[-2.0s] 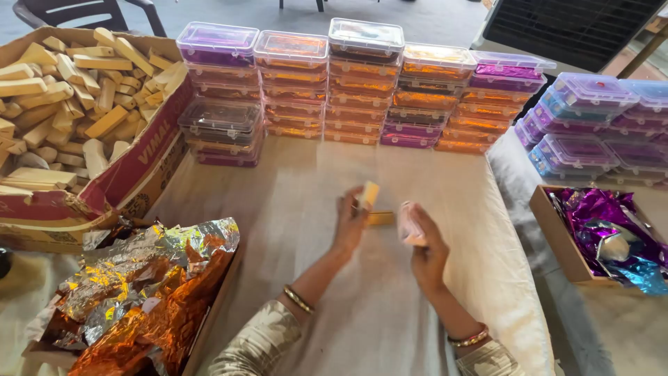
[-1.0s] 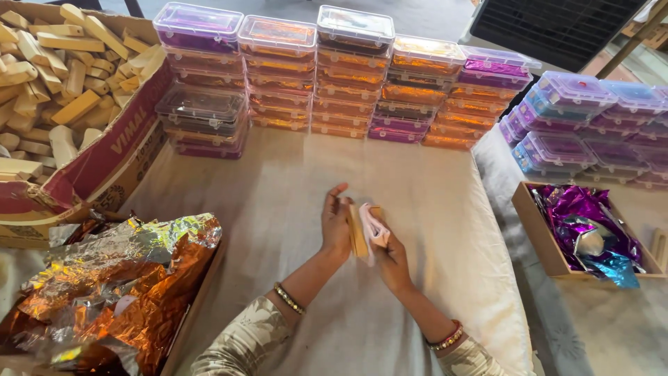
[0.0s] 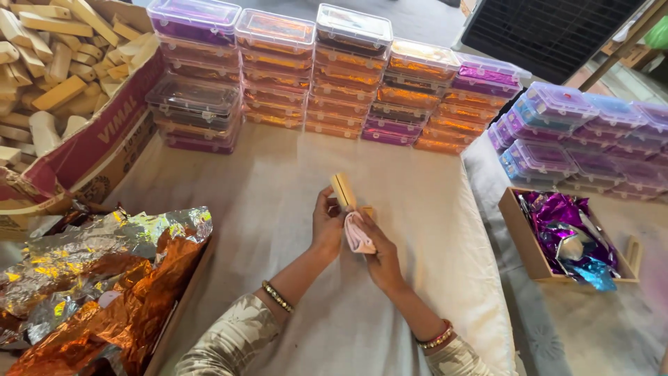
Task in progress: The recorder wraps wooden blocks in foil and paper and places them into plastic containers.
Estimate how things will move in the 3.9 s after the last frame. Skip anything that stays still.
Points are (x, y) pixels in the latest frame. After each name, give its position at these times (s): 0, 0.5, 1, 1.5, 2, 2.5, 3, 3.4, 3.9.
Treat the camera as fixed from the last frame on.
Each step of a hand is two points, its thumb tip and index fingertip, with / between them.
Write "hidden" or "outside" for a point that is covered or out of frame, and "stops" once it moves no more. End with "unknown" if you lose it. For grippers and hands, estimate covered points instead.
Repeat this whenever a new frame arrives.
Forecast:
pale pink cloth: (358, 234) (385, 226) (406, 219) (356, 241) (382, 226) (399, 222) (402, 225) (356, 248) (418, 220)
slotted wooden block: (343, 193) (366, 220) (379, 226) (337, 208) (363, 224) (374, 228) (374, 233) (344, 209) (361, 222)
left hand: (353, 209)/(343, 189) (360, 209)/(372, 202) (381, 229)/(383, 216) (333, 197)/(346, 193) (358, 209)/(368, 199) (384, 228)/(386, 211) (375, 223)/(379, 218) (341, 200)/(342, 183) (347, 206)/(366, 206)
right hand: (368, 248)/(355, 217) (385, 227)/(381, 210) (399, 221)/(406, 213) (353, 244)/(352, 236) (376, 232)/(381, 219) (390, 229)/(393, 217) (390, 228)/(395, 217) (352, 252)/(351, 235) (412, 220)/(419, 210)

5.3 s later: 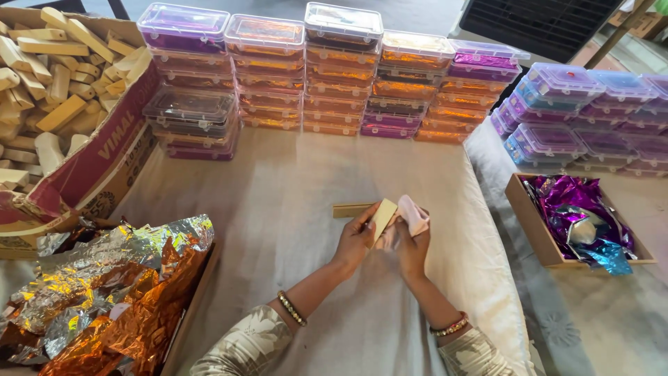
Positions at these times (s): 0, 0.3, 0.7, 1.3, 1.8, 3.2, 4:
pale pink cloth: (412, 215) (366, 242) (422, 216) (413, 214) (391, 218) (352, 236) (388, 214)
slotted wooden block: (382, 219) (369, 206) (388, 225) (348, 216) (317, 209) stops
slotted wooden block: (353, 210) (353, 210) (353, 210) (353, 210) (372, 224) (350, 195) (370, 230)
left hand: (376, 222)/(381, 204) (357, 207)/(356, 188) (381, 223)/(390, 217) (332, 199)/(338, 184) (368, 234)/(372, 216) (342, 203)/(347, 189) (373, 222)/(383, 210)
right hand: (399, 222)/(407, 209) (362, 246)/(365, 230) (414, 217)/(423, 208) (411, 213)/(417, 202) (395, 224)/(393, 202) (366, 246)/(348, 222) (391, 226)/(389, 200)

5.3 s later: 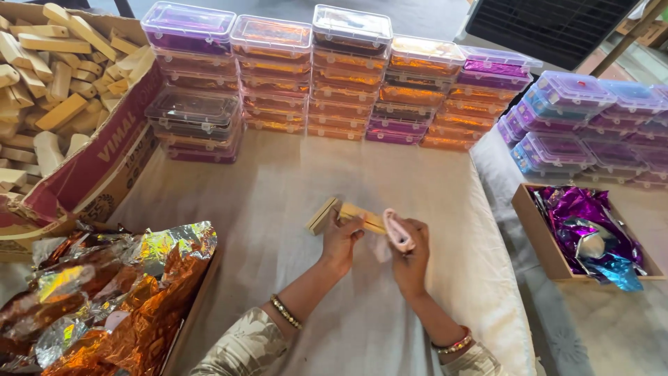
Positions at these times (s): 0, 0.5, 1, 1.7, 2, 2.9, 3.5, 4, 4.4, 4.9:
pale pink cloth: (397, 231) (375, 236) (393, 238) (390, 240) (366, 258) (399, 235) (398, 238) (376, 251) (375, 252) (387, 244)
slotted wooden block: (362, 218) (358, 212) (374, 249) (374, 257) (349, 217) (379, 244) (378, 253) (367, 220) (365, 217) (366, 236)
left hand: (362, 215)/(350, 208) (367, 228)/(351, 196) (372, 226)/(384, 227) (374, 225)/(381, 212) (349, 212)/(345, 195) (376, 225)/(381, 212) (379, 229)/(384, 215) (364, 219)/(369, 210) (357, 213)/(362, 199) (370, 222)/(371, 209)
right hand: (388, 239)/(395, 219) (383, 251)/(373, 224) (389, 242)/(387, 224) (386, 243)/(385, 230) (369, 257)/(365, 242) (398, 233)/(402, 228) (389, 243)/(393, 229) (369, 252)/(373, 241) (374, 252)/(376, 237) (379, 248)/(385, 234)

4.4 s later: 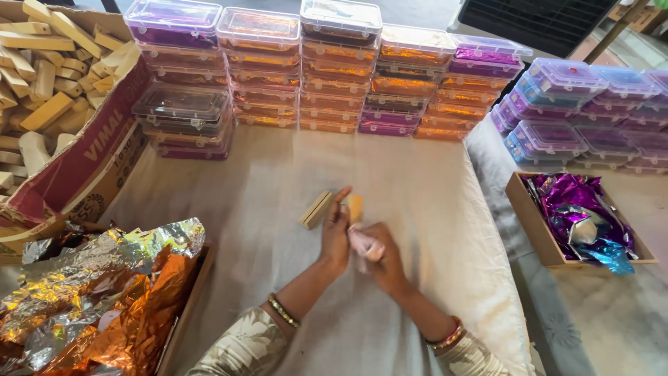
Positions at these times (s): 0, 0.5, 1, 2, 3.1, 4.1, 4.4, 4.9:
pale pink cloth: (365, 244) (378, 236) (402, 225) (400, 227) (399, 222) (380, 233) (380, 233) (396, 222)
slotted wooden block: (355, 210) (357, 229) (365, 220) (373, 228) (371, 233) (365, 217) (363, 220) (371, 237)
left hand: (347, 206)/(352, 192) (360, 215)/(362, 202) (359, 218)/(347, 215) (376, 223)/(383, 218) (377, 228)/(380, 212) (361, 218)/(365, 203) (355, 212)/(361, 198) (376, 229)/(374, 209)
right hand: (364, 244)/(366, 229) (370, 240)/(375, 226) (393, 227)/(402, 217) (393, 230)/(401, 219) (391, 225)/(399, 213) (373, 236)/(375, 222) (376, 236)/(378, 219) (391, 228)/(392, 214)

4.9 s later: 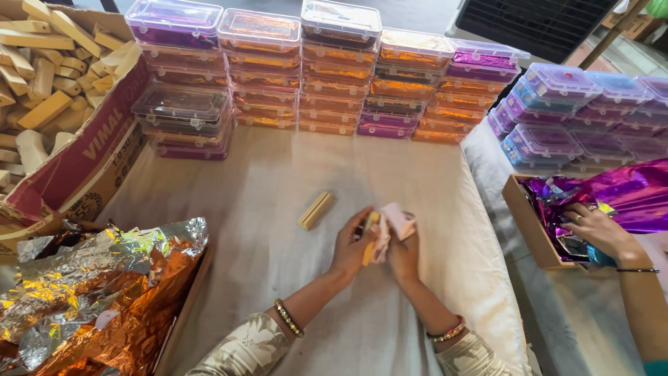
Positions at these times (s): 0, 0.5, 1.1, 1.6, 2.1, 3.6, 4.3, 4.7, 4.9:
pale pink cloth: (396, 223) (400, 225) (388, 226) (360, 243) (410, 215) (387, 237) (384, 224) (383, 210) (371, 221)
slotted wooden block: (371, 238) (372, 244) (361, 226) (348, 208) (377, 230) (351, 219) (340, 219) (333, 220) (328, 220)
left hand: (376, 230)/(374, 210) (372, 228)/(379, 217) (370, 219)/(368, 209) (337, 203)/(325, 193) (379, 233)/(370, 228) (363, 224)/(355, 200) (371, 220)/(365, 197) (375, 226)/(370, 215) (372, 229)/(368, 208)
right hand: (391, 230)/(391, 216) (394, 226)/(397, 214) (383, 233)/(385, 216) (348, 248)/(356, 230) (401, 220)/(406, 207) (450, 266)/(455, 248) (381, 228)/(391, 218) (391, 216)/(407, 202) (386, 223)/(393, 216)

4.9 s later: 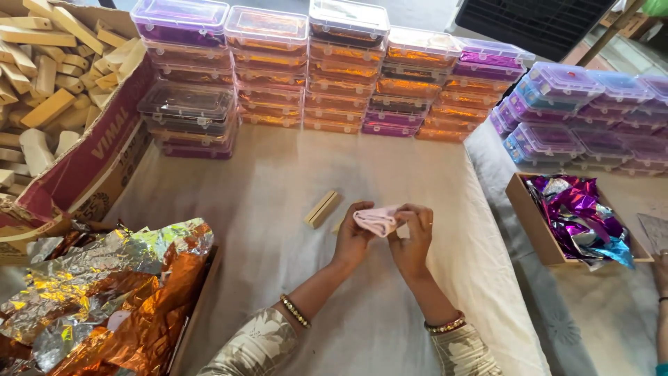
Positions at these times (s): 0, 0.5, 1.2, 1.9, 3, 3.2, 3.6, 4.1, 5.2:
pale pink cloth: (377, 219) (376, 215) (371, 216) (423, 200) (406, 204) (401, 206) (370, 228) (400, 214) (367, 222)
slotted wooden block: (338, 227) (338, 227) (338, 227) (338, 227) (392, 231) (395, 227) (375, 215) (372, 223) (362, 206)
left hand: (377, 228)/(373, 206) (380, 233)/(381, 215) (373, 241)/(371, 196) (347, 210)/(347, 195) (386, 229)/(386, 208) (389, 237)/(389, 212) (364, 208)/(362, 203) (379, 230)/(375, 206) (364, 219)/(368, 201)
right hand: (391, 222)/(399, 214) (386, 217)/(394, 204) (381, 222)/(385, 215) (418, 202)/(430, 205) (402, 217)/(405, 213) (409, 214)/(411, 206) (370, 235)/(371, 226) (403, 220)/(403, 212) (371, 237)/(367, 219)

